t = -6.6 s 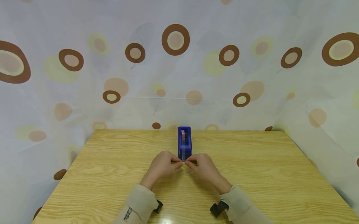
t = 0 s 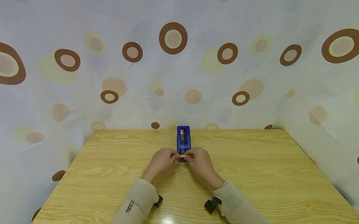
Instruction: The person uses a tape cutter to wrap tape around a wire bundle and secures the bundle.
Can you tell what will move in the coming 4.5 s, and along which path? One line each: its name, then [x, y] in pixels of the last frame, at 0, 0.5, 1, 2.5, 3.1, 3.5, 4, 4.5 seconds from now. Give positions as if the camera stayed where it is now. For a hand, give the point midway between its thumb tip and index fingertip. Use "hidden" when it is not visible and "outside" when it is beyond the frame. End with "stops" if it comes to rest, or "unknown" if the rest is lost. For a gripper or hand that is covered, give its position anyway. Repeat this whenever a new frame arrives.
left hand: [183, 157] [184, 156] [185, 154] [185, 145] stops

